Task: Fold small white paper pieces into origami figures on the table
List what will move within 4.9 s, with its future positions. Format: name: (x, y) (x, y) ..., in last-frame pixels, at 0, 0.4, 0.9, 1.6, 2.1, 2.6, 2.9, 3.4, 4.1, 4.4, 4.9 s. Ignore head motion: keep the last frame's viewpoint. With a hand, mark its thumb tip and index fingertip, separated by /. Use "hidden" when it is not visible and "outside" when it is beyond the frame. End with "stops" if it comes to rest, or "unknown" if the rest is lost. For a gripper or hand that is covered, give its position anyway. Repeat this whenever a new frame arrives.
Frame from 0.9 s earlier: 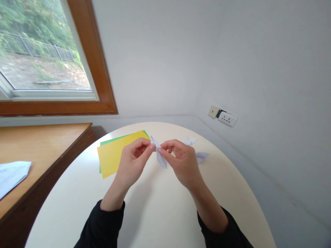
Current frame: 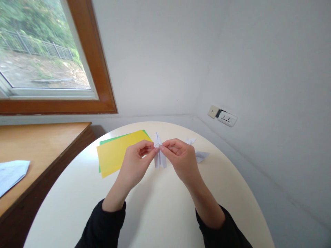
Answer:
white paper airplane: (159, 152) (158, 152) (158, 155) (158, 157) (157, 158) (158, 159) (158, 165) (169, 147) (201, 131) (288, 198) (164, 197)
left hand: (161, 149)/(158, 150) (159, 148)/(157, 151) (161, 151)/(156, 153) (159, 153)/(154, 157) (158, 152)/(153, 159) unknown
right hand: (159, 147)/(160, 147) (159, 147)/(159, 146) (158, 150)/(159, 148) (158, 152)/(158, 151) (158, 153)/(158, 152) (157, 154)/(156, 154) (156, 156)/(153, 155) (157, 152)/(156, 144) (188, 137)/(184, 137) (237, 176)/(248, 177) (202, 204)/(197, 197)

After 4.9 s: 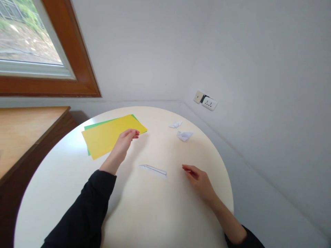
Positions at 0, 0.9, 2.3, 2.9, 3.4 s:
white paper airplane: (154, 170) (190, 164) (192, 151) stops
left hand: (135, 131)/(137, 134) (133, 156)/(132, 161) (131, 157)/(132, 161) (132, 158)/(132, 162) (122, 154)/(125, 156)
right hand: (185, 171)/(182, 167) (194, 162)/(195, 169) (198, 153)/(197, 155) (200, 151)/(196, 150) (167, 162)/(161, 161)

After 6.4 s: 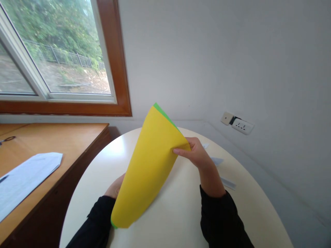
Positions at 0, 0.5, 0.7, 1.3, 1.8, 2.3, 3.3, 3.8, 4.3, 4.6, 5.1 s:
yellow and green paper sheets: (148, 165) (142, 152) (138, 151) (145, 149) (142, 147) (145, 146) (146, 153) (146, 174) (143, 164) (143, 155) (145, 149)
left hand: (137, 171)/(140, 172) (109, 153)/(104, 147) (106, 150)/(97, 146) (118, 155)/(114, 153) (112, 154)/(114, 152) (118, 156)/(119, 153) (123, 164)/(121, 163) (120, 168)/(121, 164) unknown
right hand: (171, 151)/(168, 146) (173, 151)/(170, 147) (166, 151)/(164, 149) (170, 142)/(169, 141) (170, 141)/(169, 139) (168, 143)/(168, 140) (168, 157)/(167, 155) (170, 157)/(169, 155) (167, 155)/(166, 154) (167, 156)/(167, 157) (168, 152)/(167, 152)

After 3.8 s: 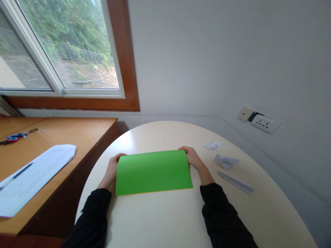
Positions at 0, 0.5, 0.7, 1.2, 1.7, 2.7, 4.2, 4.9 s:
yellow and green paper sheets: (153, 170) (150, 160) (151, 151) (153, 145) (156, 136) stops
right hand: (178, 154)/(177, 153) (175, 152)/(174, 151) (175, 153)/(176, 154) (176, 149)/(175, 149) (175, 139)/(175, 139) (181, 161)/(182, 163) (185, 197)/(183, 175) (182, 200)/(180, 180)

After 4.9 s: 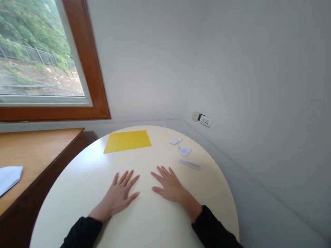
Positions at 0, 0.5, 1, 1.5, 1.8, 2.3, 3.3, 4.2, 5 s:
white paper airplane: (191, 165) (191, 165) (191, 165) (191, 165) (187, 163) (164, 161) (146, 179) (139, 177) (140, 182)
left hand: (136, 193)/(139, 176) (134, 181)/(135, 173) (95, 80)/(87, 88) (129, 163)/(119, 169) (129, 167)/(121, 173) (138, 166)/(136, 169) (142, 173)/(141, 178) (139, 168)/(137, 170) (141, 170)/(142, 171)
right hand: (153, 188)/(151, 173) (156, 176)/(155, 172) (187, 100)/(178, 101) (188, 160)/(186, 158) (187, 162)/(186, 161) (165, 161)/(163, 162) (143, 172)/(143, 171) (145, 169)/(147, 171) (143, 172)/(145, 170)

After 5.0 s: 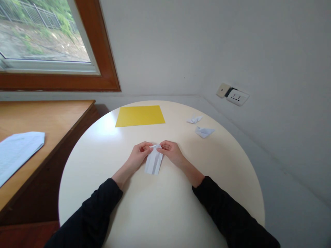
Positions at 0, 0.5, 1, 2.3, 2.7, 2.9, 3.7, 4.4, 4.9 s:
white paper airplane: (154, 160) (153, 161) (150, 160) (150, 162) (151, 162) (151, 163) (153, 166) stops
left hand: (154, 148)/(155, 148) (156, 150)/(153, 145) (155, 152)/(152, 141) (154, 154)/(153, 139) (154, 156)/(153, 139) (155, 155)/(154, 140) (156, 150)/(152, 154) (156, 152)/(151, 153) (151, 152)/(151, 150)
right hand: (156, 149)/(159, 148) (155, 151)/(157, 147) (158, 152)/(158, 140) (157, 148)/(160, 143) (157, 149)/(160, 141) (157, 149)/(159, 145) (159, 146)/(161, 151) (157, 150)/(158, 150) (155, 153)/(154, 150)

